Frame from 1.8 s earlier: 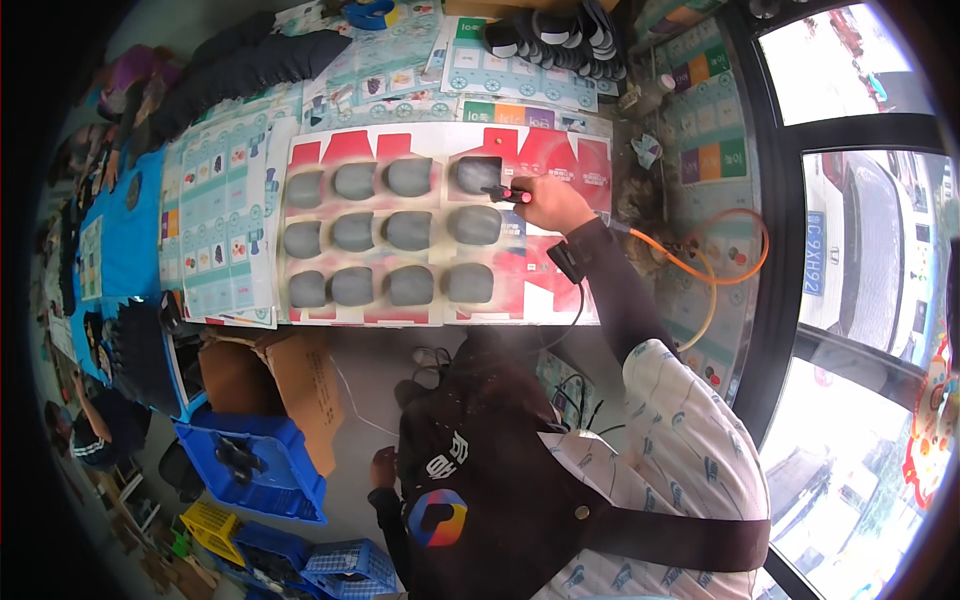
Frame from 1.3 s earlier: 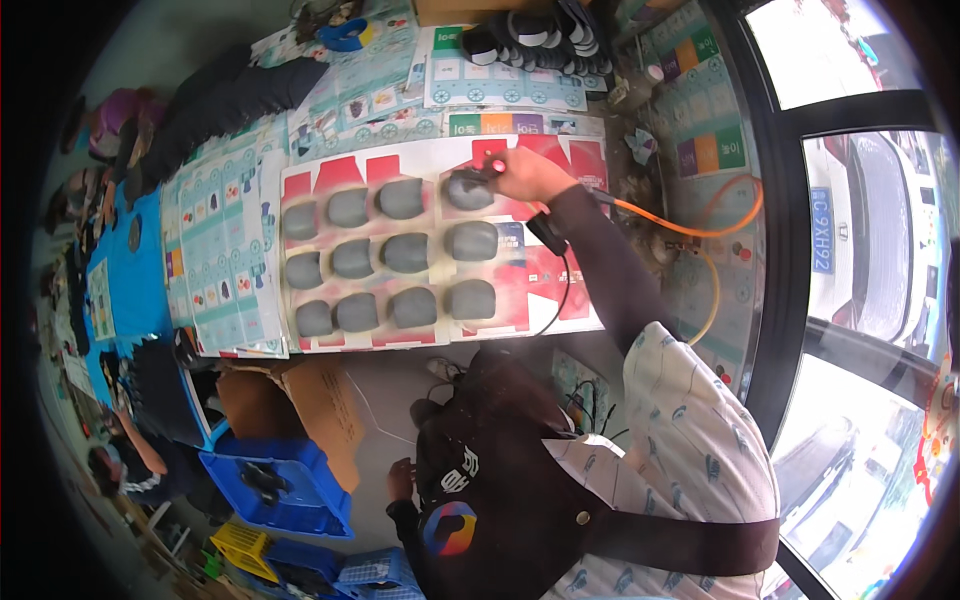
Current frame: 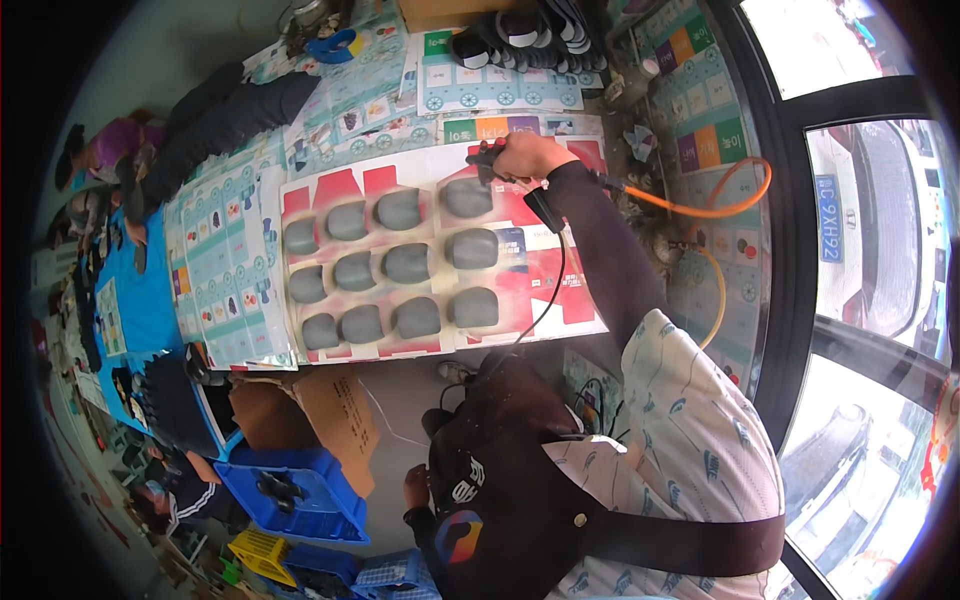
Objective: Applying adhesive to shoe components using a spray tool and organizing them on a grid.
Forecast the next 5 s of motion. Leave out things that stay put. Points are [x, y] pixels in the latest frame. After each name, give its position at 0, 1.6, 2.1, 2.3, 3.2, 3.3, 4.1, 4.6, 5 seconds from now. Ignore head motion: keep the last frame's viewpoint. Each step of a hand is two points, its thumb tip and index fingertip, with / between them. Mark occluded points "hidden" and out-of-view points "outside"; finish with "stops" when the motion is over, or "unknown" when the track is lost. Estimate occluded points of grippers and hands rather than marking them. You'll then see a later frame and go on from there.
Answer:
spray gun with orange hose: [489, 157] [581, 268] [593, 295] stops
gray toe cap: [319, 331] [319, 331] [319, 331] [319, 331] [321, 328] [320, 326] [219, 305] [189, 220] [194, 225]
gray toe cap: [360, 324] [360, 324] [360, 324] [360, 324] [366, 318] [368, 315] [228, 289] [215, 215] [218, 210]
left hand: [422, 467]/[424, 463] [380, 459]/[379, 456] [335, 342]/[286, 338] [305, 336]/[265, 336] [343, 335]/[295, 324] [341, 333]/[291, 323] [234, 314]/[198, 290] [193, 232]/[192, 203] [197, 230]/[185, 211]
right hand: [502, 171]/[512, 176] [585, 275]/[589, 250] [405, 362]/[430, 329] [388, 370]/[401, 340] [353, 330]/[394, 304] [353, 327]/[398, 301] [240, 310]/[230, 257] [225, 221]/[208, 194] [227, 231]/[208, 196]

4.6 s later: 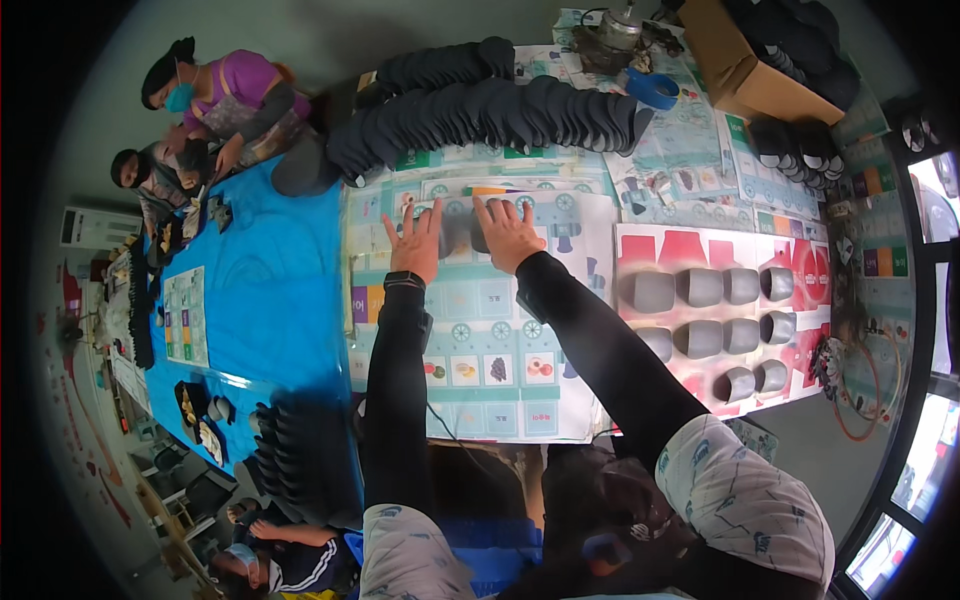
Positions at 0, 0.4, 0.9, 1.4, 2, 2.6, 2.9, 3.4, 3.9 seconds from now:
gray toe cap: [653, 343] [653, 343] [653, 343] [653, 343] [653, 343] [653, 343] [653, 343] [653, 342] [636, 334]
left hand: [424, 240]/[437, 199] [420, 238]/[406, 206] [543, 316]/[473, 325] [631, 364]/[568, 362] [640, 377]/[580, 373] [642, 385]/[581, 380] [629, 377]/[565, 373] [665, 345]/[615, 325] [647, 341]/[597, 309]
right hand: [500, 240]/[480, 195] [491, 254]/[474, 198] [630, 319]/[643, 278] [696, 411]/[694, 397] [704, 410]/[700, 400] [709, 408]/[707, 402] [691, 398]/[686, 388] [708, 384]/[726, 366] [683, 338]/[714, 314]

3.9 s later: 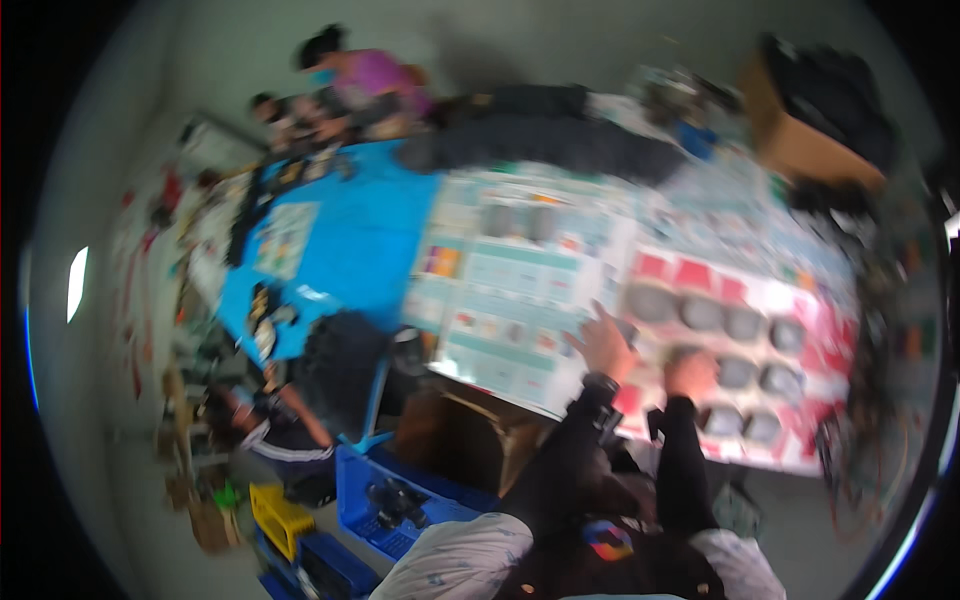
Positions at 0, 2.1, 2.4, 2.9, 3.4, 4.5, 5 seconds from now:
gray toe cap: [618, 333] [482, 266] stops
gray toe cap: [682, 360] [573, 233] stops
gray toe cap: [651, 303] [651, 303] [651, 303] [647, 301] [626, 294] [515, 272] [521, 271]
gray toe cap: [702, 313] [702, 313] [702, 313] [702, 313] [690, 305] [556, 279] [564, 280]
left hand: [633, 349]/[591, 304] [549, 317]/[517, 298] [602, 355]/[576, 336] [664, 315]/[609, 285] [634, 322]/[594, 268] [513, 300]/[502, 251] [585, 353]/[536, 323]
right hand: [674, 365]/[709, 349] [556, 332]/[557, 309] [653, 356]/[654, 343] [689, 365]/[716, 356] [672, 310]/[722, 303] [561, 288]/[558, 251] [686, 419]/[701, 395]

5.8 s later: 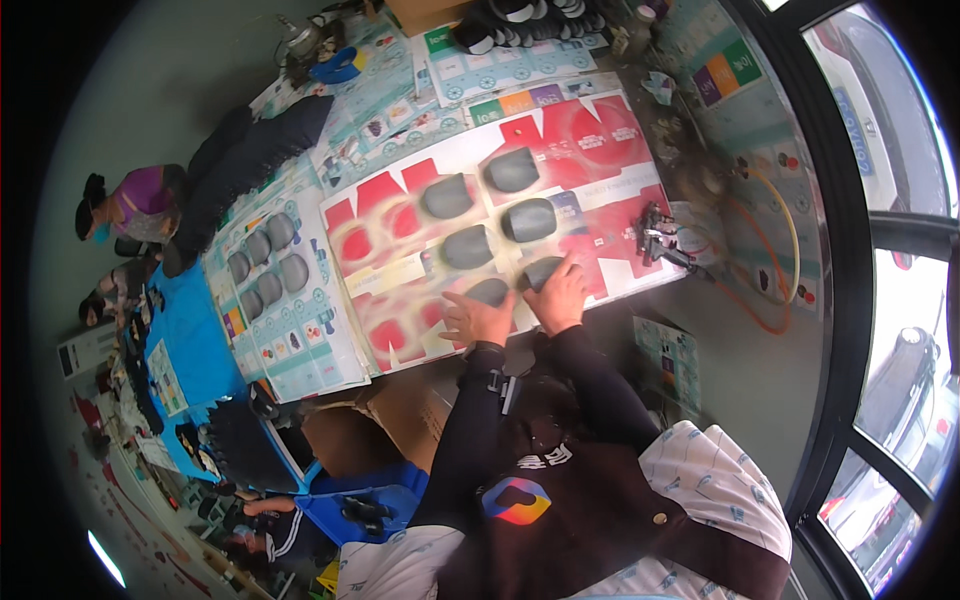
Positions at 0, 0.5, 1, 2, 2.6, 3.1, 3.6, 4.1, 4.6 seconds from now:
gray toe cap: [485, 294] [427, 315] [263, 351] stops
gray toe cap: [543, 273] [512, 264] [283, 336] stops
gray toe cap: [466, 247] [466, 247] [466, 247] [466, 247] [455, 248] [357, 356] [281, 385] stops
gray toe cap: [528, 220] [528, 220] [528, 220] [528, 220] [515, 225] [519, 222] [314, 322] stops
left hand: [509, 295]/[440, 293] [455, 322]/[388, 302] [269, 354]/[256, 329] [319, 365]/[286, 376] [486, 252]/[417, 250] [382, 359]/[325, 350] [292, 394]/[269, 366] [295, 402]/[265, 372] [315, 358]/[277, 353]
right hand: [528, 291]/[576, 252] [510, 293]/[530, 229] [296, 346]/[270, 318] [326, 348]/[317, 321] [520, 243]/[565, 202] [510, 229]/[552, 187] [330, 326]/[297, 300] [319, 339]/[288, 310] [452, 239]/[485, 203]

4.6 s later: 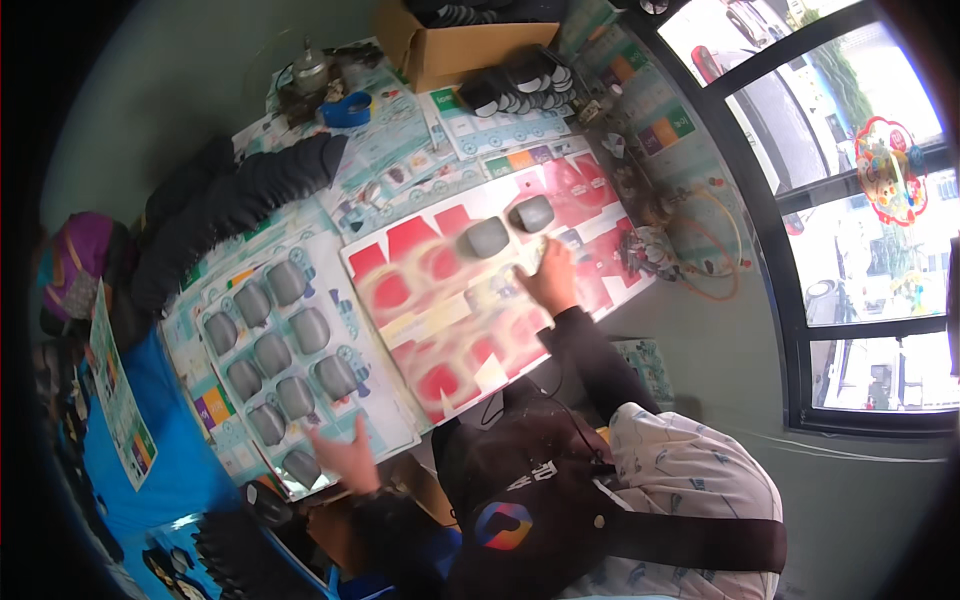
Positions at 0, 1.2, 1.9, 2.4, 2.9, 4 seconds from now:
gray toe cap: [485, 237] [342, 444] [324, 434] stops
gray toe cap: [531, 214] [403, 395] [369, 428] stops
left hand: [360, 418]/[305, 421] [354, 452]/[318, 427] [320, 466]/[294, 471] [330, 529]/[332, 525] [373, 503]/[370, 500] outside/[327, 595]
right hand: [516, 267]/[546, 235] [420, 401]/[386, 370] [386, 433]/[361, 405] [433, 429]/[418, 419] [447, 458]/[441, 449] [492, 595]/[469, 599]

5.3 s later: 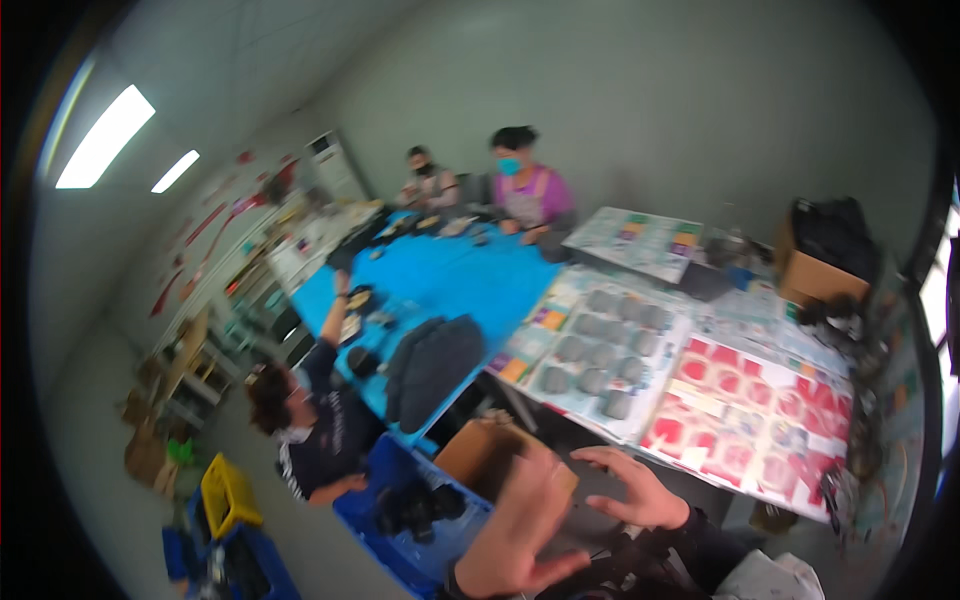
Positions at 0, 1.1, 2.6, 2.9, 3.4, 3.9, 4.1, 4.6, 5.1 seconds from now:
stack of black pieces with white label: hidden hidden [486, 422] [484, 419] [485, 431] [506, 373] [487, 365] stops
left hand: [586, 548]/[562, 476] [423, 471]/[433, 467] [494, 451]/[493, 445] [477, 430]/[477, 428] [483, 441]/[484, 441] [502, 379]/[500, 379] [478, 370]/[472, 377] [476, 392]/[478, 386] [483, 433]/[483, 419]
right hand: [593, 500]/[582, 453] [596, 509]/[596, 493] [535, 458]/[527, 426] [555, 463]/[549, 443] [642, 467]/[646, 454] [613, 480]/[617, 470] [596, 477]/[599, 466] [503, 395]/[501, 383] [502, 412]/[482, 376]

